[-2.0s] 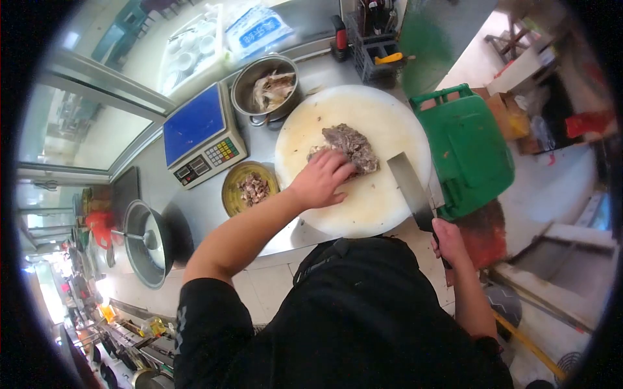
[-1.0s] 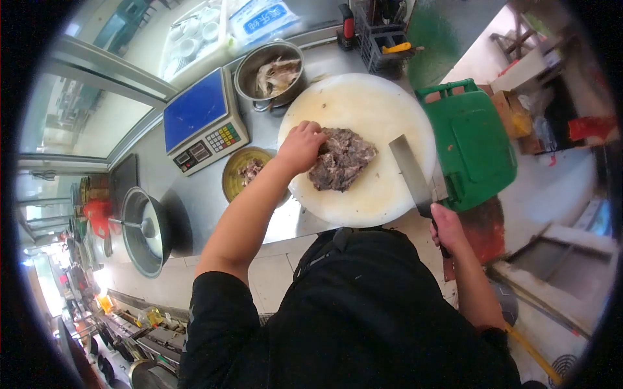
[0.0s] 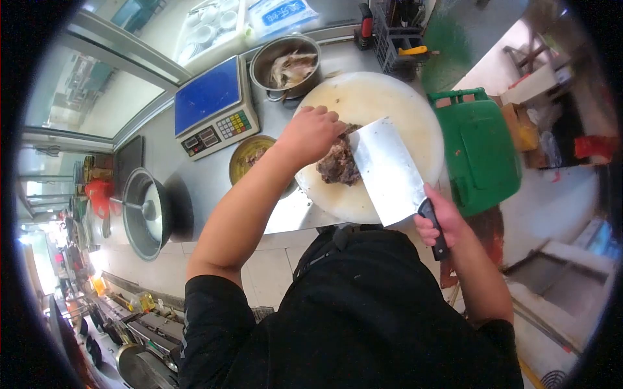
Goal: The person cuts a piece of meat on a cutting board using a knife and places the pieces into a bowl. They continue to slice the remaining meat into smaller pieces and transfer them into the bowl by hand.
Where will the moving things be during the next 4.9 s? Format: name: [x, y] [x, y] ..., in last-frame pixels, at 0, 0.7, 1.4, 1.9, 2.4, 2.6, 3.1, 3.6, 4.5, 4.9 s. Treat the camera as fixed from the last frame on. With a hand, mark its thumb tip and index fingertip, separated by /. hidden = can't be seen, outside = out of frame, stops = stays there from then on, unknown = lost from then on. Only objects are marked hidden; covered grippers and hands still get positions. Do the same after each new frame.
steel cleaver with black handle: [391, 176] [357, 207] [367, 186] [360, 187] [352, 186] [343, 181] [347, 186] [333, 177] [338, 185] [321, 176]
small dark piece of meat: hidden [306, 131] [346, 181] [348, 180] [345, 180] [346, 181] [344, 183] [343, 185] [340, 186] [338, 189]
left hand: [332, 138]/[334, 133] [296, 137]/[302, 145] [337, 196]/[343, 184] [342, 195]/[351, 182] [340, 195]/[349, 184] [338, 194]/[347, 183] [340, 193]/[345, 184] [340, 196]/[342, 186] [338, 195]/[339, 187] [337, 200]/[337, 191]
right hand: [426, 183]/[429, 220] [393, 228]/[389, 212] [390, 221]/[394, 209] [385, 208]/[387, 211] [379, 210]/[380, 211] [367, 205]/[370, 206] [376, 210]/[379, 212] [362, 198]/[365, 202] [365, 207]/[370, 210] [350, 197]/[354, 200]

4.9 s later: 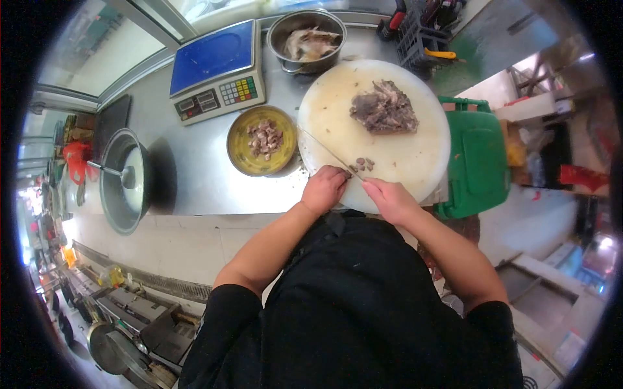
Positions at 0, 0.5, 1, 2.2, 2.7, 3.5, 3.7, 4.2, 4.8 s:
steel cleaver with black handle: [337, 159] [332, 157] [337, 163] [337, 167] [405, 180] [344, 165] [309, 149] [391, 170] [432, 180]
large chunk of cooked meat: [384, 109] [384, 109] [384, 109] [384, 109] [384, 109] [384, 109] [384, 109] [384, 109] [382, 121]
small dark piece of meat: [348, 174] [347, 173] [345, 173] [347, 170] [363, 161] [311, 145] [261, 144] hidden hidden
left hand: [345, 185]/[346, 176] [343, 183]/[347, 175] [342, 182]/[346, 175] [340, 184]/[346, 176] [347, 171]/[351, 155] [318, 162]/[302, 132] [266, 155]/[247, 138] [346, 133]/[333, 107] [379, 155]/[390, 122]
right hand: [366, 185]/[366, 187] [362, 183]/[362, 186] [366, 189]/[365, 191] [365, 194]/[367, 198] [428, 208]/[420, 225] [376, 179]/[374, 207] [340, 170]/[341, 189] [414, 211]/[409, 207] [445, 218]/[435, 229]

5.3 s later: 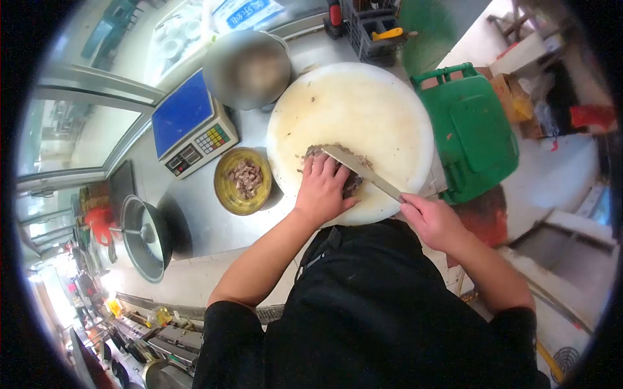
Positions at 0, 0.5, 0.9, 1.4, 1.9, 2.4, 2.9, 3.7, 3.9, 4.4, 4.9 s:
steel cleaver with black handle: [367, 175] [359, 162] [342, 151] [348, 156] [356, 167] [351, 164] [335, 153] [333, 150] [351, 153] [342, 156] [349, 174]
left hand: [354, 199]/[347, 161] [352, 192]/[347, 162] [351, 192]/[346, 162] [352, 192]/[347, 162] [352, 194]/[350, 167] [353, 191]/[351, 164] [351, 190]/[346, 164] [354, 193]/[342, 166] stops
right hand: [405, 207]/[404, 197] [396, 183]/[398, 188] [375, 166]/[387, 181] [376, 172]/[395, 184] [394, 192]/[405, 197] [389, 187]/[404, 195] [367, 171]/[385, 182] [362, 166]/[381, 182] [381, 174]/[395, 192] [372, 178]/[389, 189] [388, 201]/[403, 204]

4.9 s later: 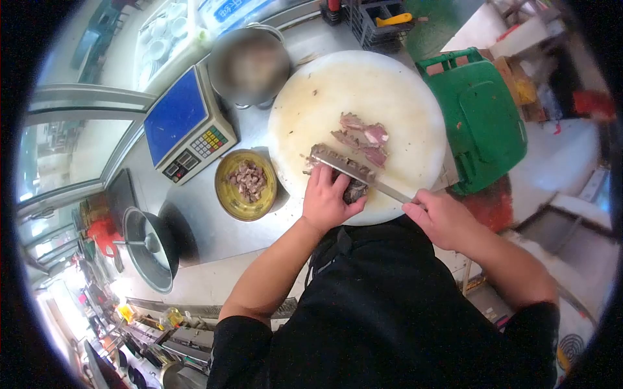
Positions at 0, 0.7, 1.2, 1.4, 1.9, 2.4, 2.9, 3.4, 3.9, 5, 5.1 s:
steel cleaver with black handle: [362, 177] [355, 172] [326, 157] [319, 151] [325, 154] [360, 177] [358, 185] [333, 170] [341, 174] [360, 160] [354, 173]
right hand: [406, 207]/[420, 206] [391, 193]/[410, 198] [361, 174]/[380, 184] [352, 174]/[373, 183] [361, 183]/[353, 173] [403, 206]/[420, 209] [397, 212]/[415, 210] [365, 190]/[389, 193] [373, 194]/[396, 201] [393, 184]/[410, 194] [395, 197]/[412, 204]

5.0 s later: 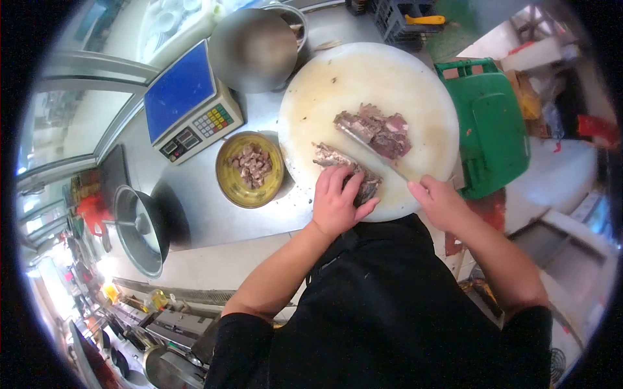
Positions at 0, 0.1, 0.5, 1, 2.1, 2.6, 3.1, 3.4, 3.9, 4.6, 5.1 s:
steel cleaver with black handle: [377, 156] [372, 168] [370, 189] [358, 178] [345, 167] [355, 168] [368, 178] [369, 199] [364, 192] [386, 189] [378, 201]
large chunk of cooked meat: [348, 173] [349, 172] [350, 172] [349, 171] [347, 174] [346, 181] [349, 185] [348, 181] [347, 180] [349, 191] [356, 209]
left hand: [372, 197]/[360, 175] [371, 198]/[359, 174] [369, 198]/[357, 172] [371, 196]/[359, 172] [369, 193]/[360, 182] [370, 194]/[358, 182] [368, 204]/[350, 176] [366, 204]/[347, 174] [365, 202]/[346, 173] [319, 159]/[328, 150] [327, 155]/[326, 150]
right hand: [410, 184]/[423, 196] [413, 197]/[425, 206] [410, 223]/[425, 220] [393, 204]/[412, 206] [371, 194]/[392, 195] [389, 191]/[405, 197] [407, 210]/[421, 209] [410, 233]/[424, 227] [404, 225]/[419, 223] [426, 230]/[434, 226] [412, 238]/[435, 222]

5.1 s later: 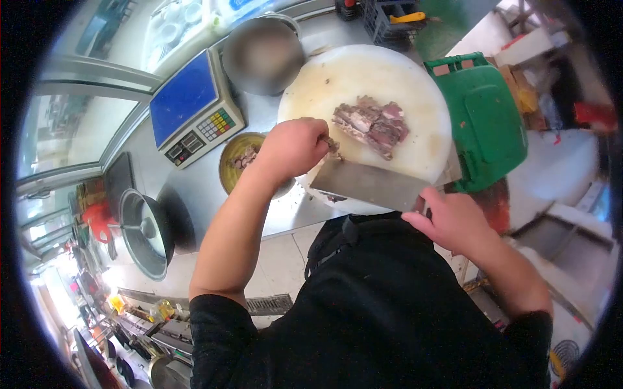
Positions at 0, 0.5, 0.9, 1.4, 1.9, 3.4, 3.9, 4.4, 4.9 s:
steel cleaver with black handle: [372, 186] [378, 175] [392, 176] [362, 188] [347, 174] [361, 169] [362, 198] [348, 186] [316, 173]
large chunk of cooked meat: [339, 193] [339, 193] [339, 193] [341, 174] [335, 166] [333, 174] [331, 173] [328, 173] [323, 175]
thin brown strip of meat: [331, 146] [335, 103] [316, 109] stops
left hand: [321, 144]/[320, 141] [326, 105]/[322, 99] [313, 135]/[305, 126] [362, 197]/[349, 174] [364, 191]/[349, 168] [364, 196]/[351, 184] [361, 196]/[347, 179] [367, 197]/[345, 174] [366, 191]/[346, 175]
right hand: [408, 219]/[430, 205] [408, 209]/[427, 200] [428, 209]/[428, 207] [403, 217]/[417, 209] [383, 196]/[405, 196] [398, 189]/[416, 195] [402, 226]/[422, 217] [381, 209]/[407, 209] [347, 190]/[375, 192]

